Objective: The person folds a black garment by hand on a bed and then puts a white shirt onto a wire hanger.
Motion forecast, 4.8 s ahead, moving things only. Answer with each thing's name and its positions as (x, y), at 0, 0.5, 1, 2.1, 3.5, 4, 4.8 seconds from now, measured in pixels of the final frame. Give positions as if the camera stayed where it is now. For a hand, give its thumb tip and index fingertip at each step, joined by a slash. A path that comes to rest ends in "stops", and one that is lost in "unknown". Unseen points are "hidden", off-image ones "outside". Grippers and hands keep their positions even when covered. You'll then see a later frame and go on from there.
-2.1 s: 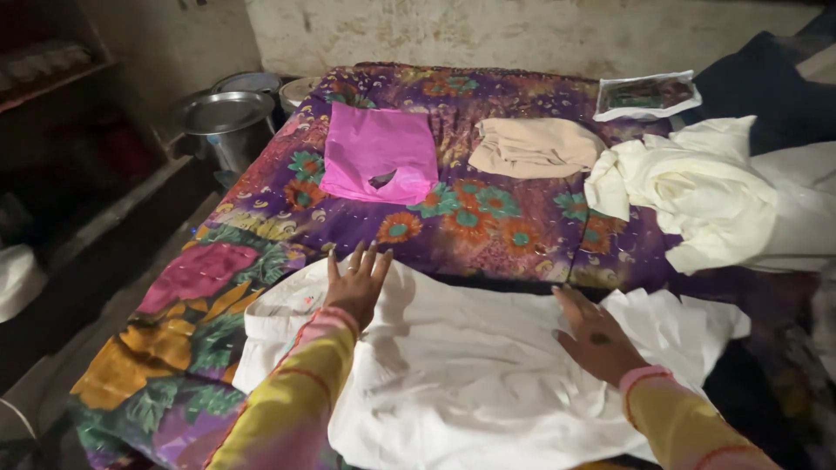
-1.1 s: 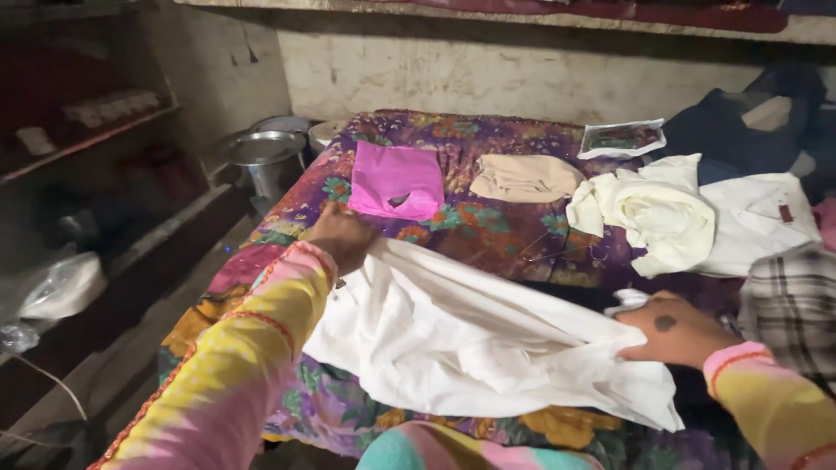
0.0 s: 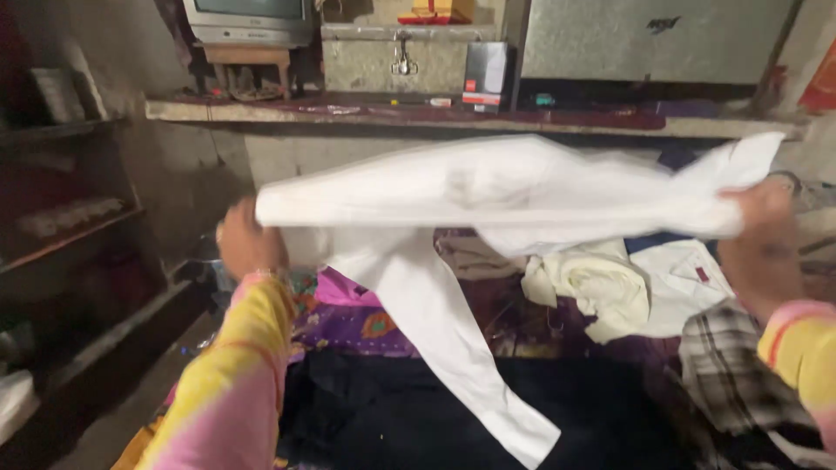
white long-sleeved shirt: (483, 209) (469, 381) (429, 225) (425, 345) (263, 437) (342, 432) (466, 197)
left hand: (271, 221)/(264, 204) (323, 383)/(321, 390) (317, 199)/(325, 192) (299, 305)/(287, 286) outside/(87, 337) outside outside
right hand: (725, 232)/(720, 208) (630, 447)/(634, 432) (683, 199)/(684, 181) (675, 278)/(675, 260) (358, 387)/(354, 366) (528, 339)/(523, 331) (768, 123)/(738, 119)

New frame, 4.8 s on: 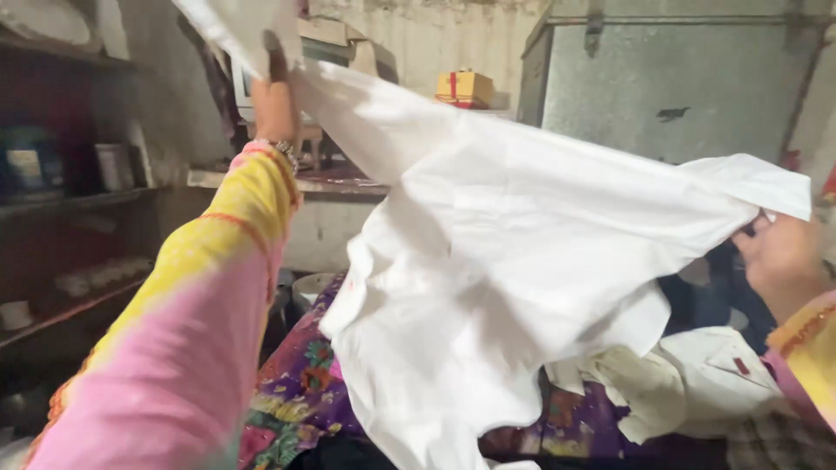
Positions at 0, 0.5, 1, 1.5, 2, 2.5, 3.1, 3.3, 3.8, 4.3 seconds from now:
white long-sleeved shirt: (490, 248) (531, 388) (538, 430) (541, 432) (534, 411) (503, 205) (540, 331) (533, 382) (528, 449) (525, 442)
left hand: (265, 50)/(280, 45) (333, 360)/(334, 377) (402, 423)/(434, 449) outside/(422, 462) (369, 405)/(390, 415) (393, 318)/(408, 315) (363, 353)/(365, 345) (371, 404)/(370, 399) outside outside
right hand: (775, 186)/(747, 180) outside outside/(693, 467) outside (691, 430)/(670, 416) (710, 147)/(678, 129) (682, 386)/(679, 366) (694, 453)/(689, 428) outside outside

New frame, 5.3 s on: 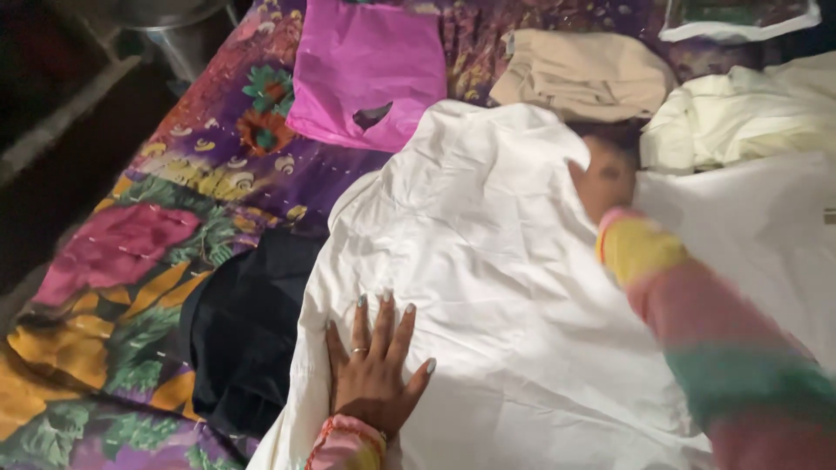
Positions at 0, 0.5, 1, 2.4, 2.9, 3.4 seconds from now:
white long-sleeved shirt: (536, 320) (559, 342) (525, 313) (579, 379) (559, 339) (662, 45)
left hand: (427, 367)/(409, 304) (434, 368)/(408, 310) (429, 366)/(403, 314) (323, 451)/(264, 428) (228, 382)/(258, 368) outside
right hand: (560, 172)/(574, 142) (570, 244)/(569, 209) (607, 73)/(611, 45) outside outside outside

